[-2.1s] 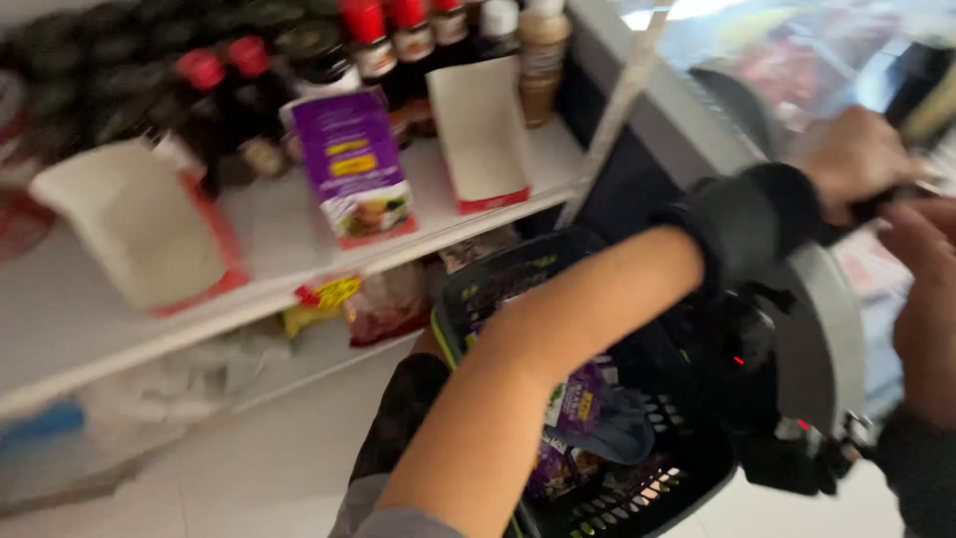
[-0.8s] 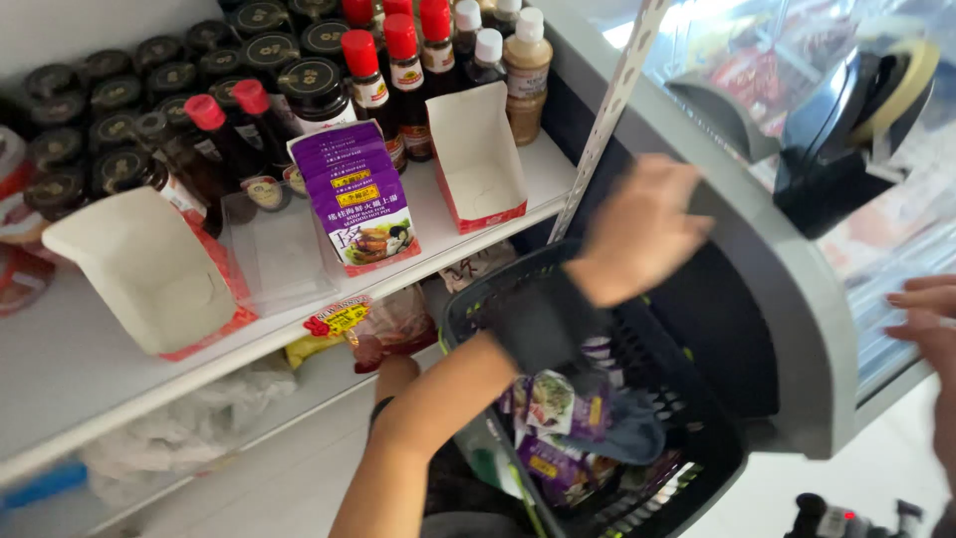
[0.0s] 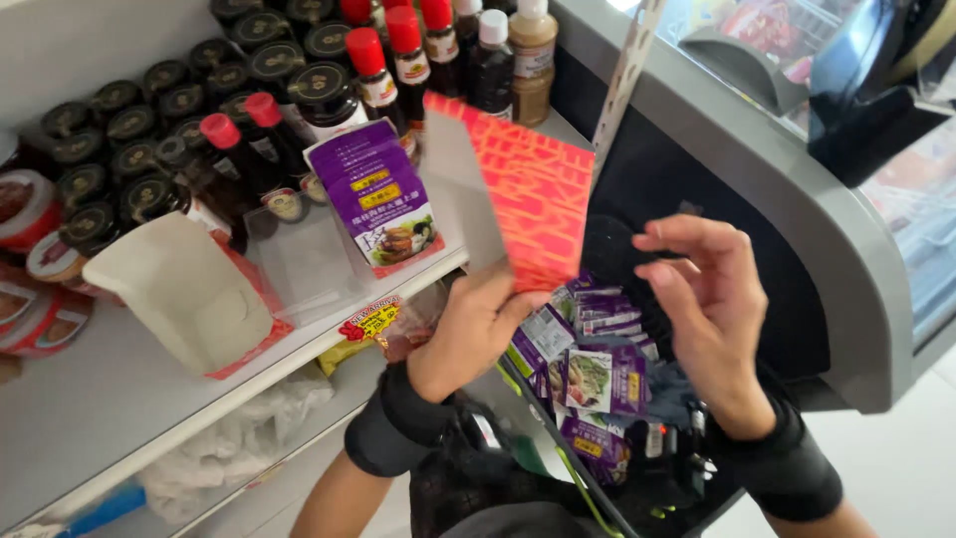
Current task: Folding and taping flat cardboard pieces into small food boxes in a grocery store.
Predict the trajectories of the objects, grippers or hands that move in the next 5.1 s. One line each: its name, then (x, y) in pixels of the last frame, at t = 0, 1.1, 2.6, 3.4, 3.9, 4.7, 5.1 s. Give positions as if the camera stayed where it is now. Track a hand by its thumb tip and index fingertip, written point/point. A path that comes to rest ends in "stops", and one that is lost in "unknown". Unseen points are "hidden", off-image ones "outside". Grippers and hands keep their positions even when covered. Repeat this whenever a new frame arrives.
red cardboard display box: (511, 194) (456, 147) (463, 139) (477, 138) (475, 140) (469, 135) (465, 132)
left hand: (541, 290)/(543, 269) (472, 275)/(483, 240) (501, 235)/(502, 225) (497, 236)/(498, 233) (505, 259)/(516, 222) (498, 248)/(506, 219) (507, 241)/(496, 197)
right hand: (652, 266)/(666, 236) (475, 185)/(472, 185) (470, 191)/(476, 185) (483, 181)/(485, 180) (482, 171)/(485, 172) (480, 199)/(471, 165) (472, 191)/(472, 164)

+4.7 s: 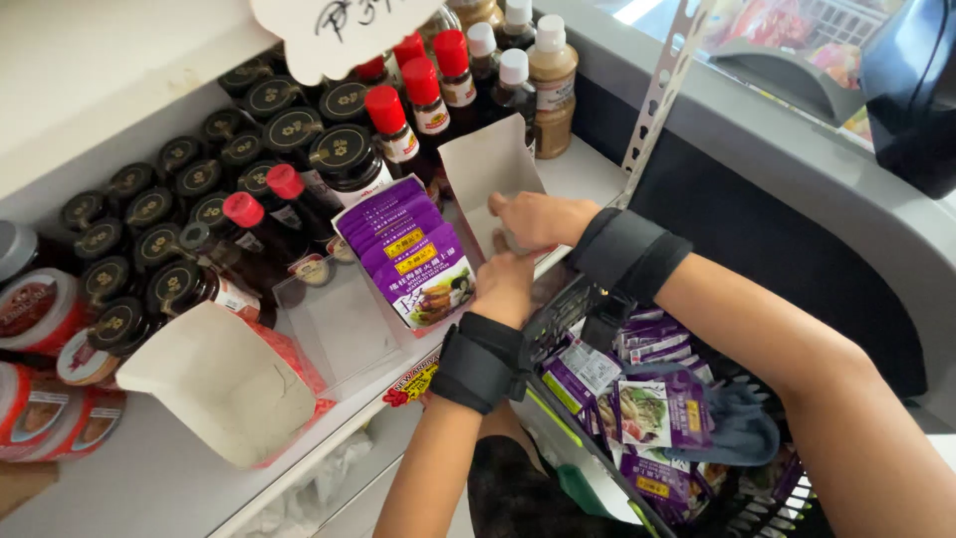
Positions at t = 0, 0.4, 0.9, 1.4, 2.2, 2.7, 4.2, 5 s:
red cardboard display box: (494, 181) (490, 178) (499, 206) stops
red cardboard display box: (436, 321) (436, 321) (436, 321) (436, 321) (448, 304) (488, 373) (634, 315) (442, 242)
stack of purple sauce packets: (406, 251) (406, 251) (406, 251) (406, 251) (440, 243) (468, 316) (566, 355) (566, 368)
left hand: (532, 289)/(537, 258) (540, 280)/(525, 237) (513, 341)/(512, 328) (442, 375)/(434, 354) (497, 321)/(496, 306) (533, 425)/(535, 406) (584, 424)/(585, 399) (683, 491)/(685, 446)
right hand: (512, 244)/(498, 209) (501, 234)/(497, 206) (609, 282)/(595, 278) (418, 296)/(383, 227) (531, 333)/(513, 318) (542, 332)/(464, 367) (640, 370)/(637, 284) (524, 253)/(544, 188)

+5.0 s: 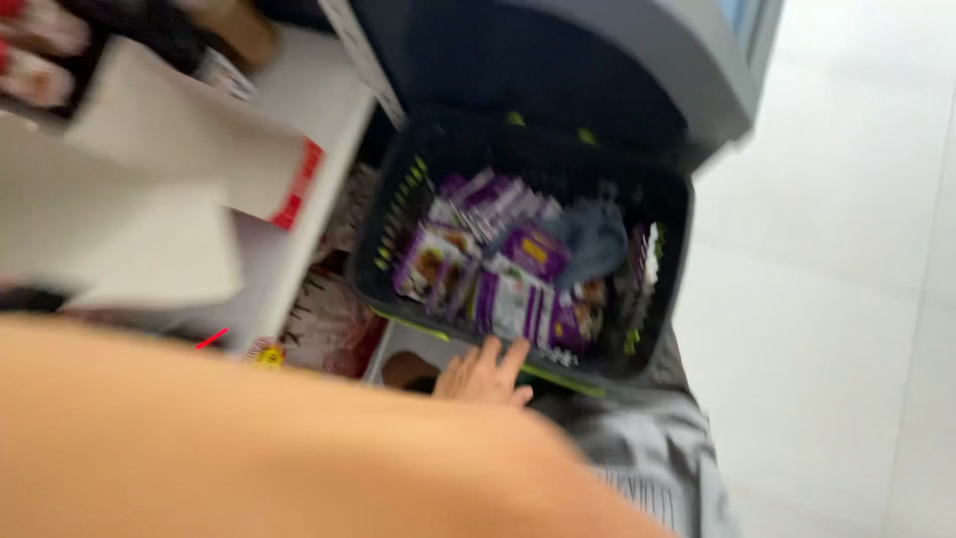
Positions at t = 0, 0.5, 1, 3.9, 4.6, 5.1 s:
red cardboard display box: (119, 232) (159, 317) (150, 306) (154, 295) stops
left hand: (510, 354)/(500, 314) (285, 412)/(213, 415) (276, 375)/(253, 366) (383, 489)/(372, 460) outside outside
right hand: (223, 203)/(199, 119) (270, 267)/(236, 277) (323, 324)/(308, 320) (819, 109)/(823, 88) outside outside

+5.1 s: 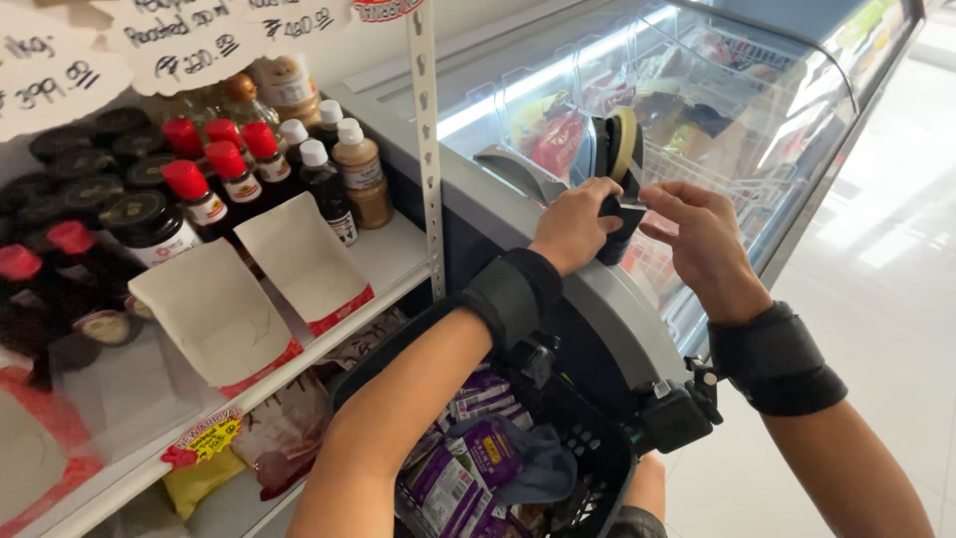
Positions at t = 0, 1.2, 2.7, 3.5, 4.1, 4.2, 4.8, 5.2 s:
red cardboard display box: (217, 317) (217, 317) (233, 313) (272, 369) (280, 359) (278, 357) (299, 375) (290, 369)
piece of clear tape: (633, 205) (643, 208) (344, 291) (361, 274) (373, 278) (370, 280) (402, 262) hidden
left hand: (620, 225)/(619, 193) (647, 191)/(619, 192) (284, 398)/(280, 385) (300, 402)/(312, 380) (285, 369)/(293, 355) (286, 371)/(292, 354) (301, 373)/(306, 354) (317, 370)/(328, 372)
right hand: (656, 189)/(648, 194) (642, 225)/(644, 220) (329, 304)/(329, 267) (321, 397)/(363, 272) (321, 386)/(373, 275) (317, 389)/(372, 277) (354, 343)/(397, 270) (337, 400)/(339, 394)

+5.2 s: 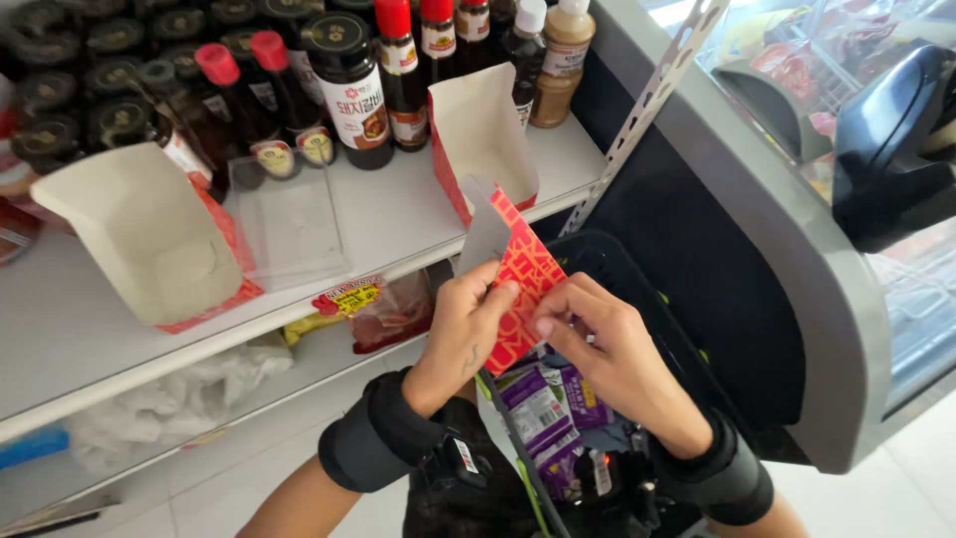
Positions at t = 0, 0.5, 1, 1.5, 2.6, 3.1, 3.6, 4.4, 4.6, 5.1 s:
red cardboard display box: (508, 276) (505, 277) (504, 273) (504, 272) (504, 277) (478, 287) (521, 317) (506, 211) (505, 205) (370, 188)
left hand: (513, 282)/(517, 287) (518, 284)/(517, 297) (521, 284)/(517, 300) (522, 289)/(516, 300) (536, 290)/(531, 286) (478, 285)/(479, 262) (510, 299)/(511, 268) (527, 255)/(538, 235) (539, 254)/(554, 219) (432, 173)/(419, 156)
right hand: (543, 326)/(544, 319) (549, 301)/(553, 307) (547, 298)/(552, 301) (546, 298)/(552, 301) (533, 296)/(562, 305) (517, 302)/(549, 263) (537, 311)/(541, 235) outside outside (952, 244)/(938, 204)

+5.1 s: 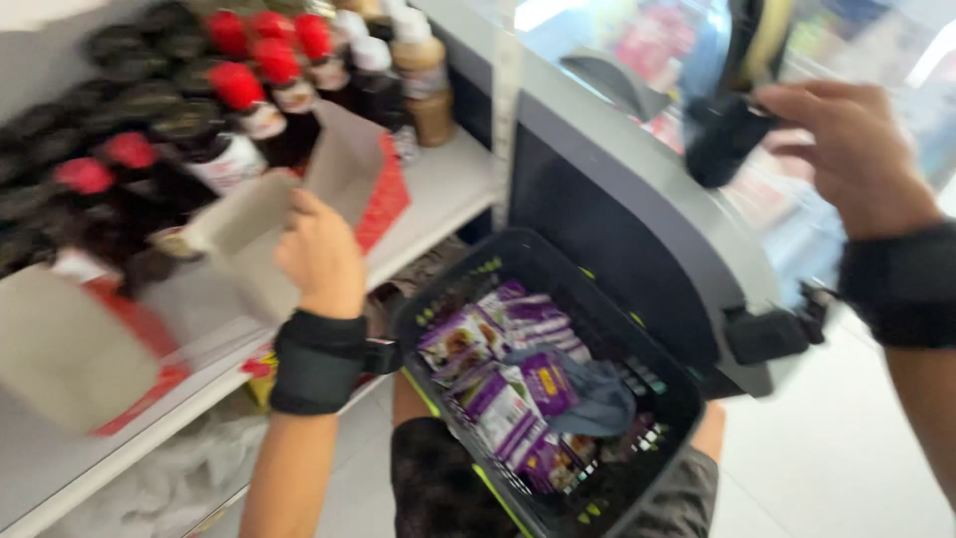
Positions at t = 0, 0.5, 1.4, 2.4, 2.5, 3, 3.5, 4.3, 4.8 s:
red cardboard display box: (254, 242) (270, 233) (270, 233) (270, 233) (270, 233) (270, 233) (277, 250) (478, 332) (445, 315)
piece of clear tape: hidden (793, 106) (773, 122) (782, 140) (768, 158) (543, 182) (533, 187) (517, 197) hidden
left hand: (318, 210)/(300, 198) (574, 233)/(566, 195) (773, 95)/(752, 106) (782, 109)/(741, 119) (790, 103)/(748, 113) (448, 293)/(436, 286) (224, 404)/(221, 396) (437, 341)/(436, 279) (451, 324)/(460, 315)
right hand: (783, 147)/(762, 113) (811, 84)/(798, 82) (765, 156)/(753, 161) (789, 181)/(783, 193) (783, 199)/(775, 206) (559, 256)/(547, 200) (336, 325)/(313, 262) (535, 311)/(518, 223) (516, 270)/(528, 179)

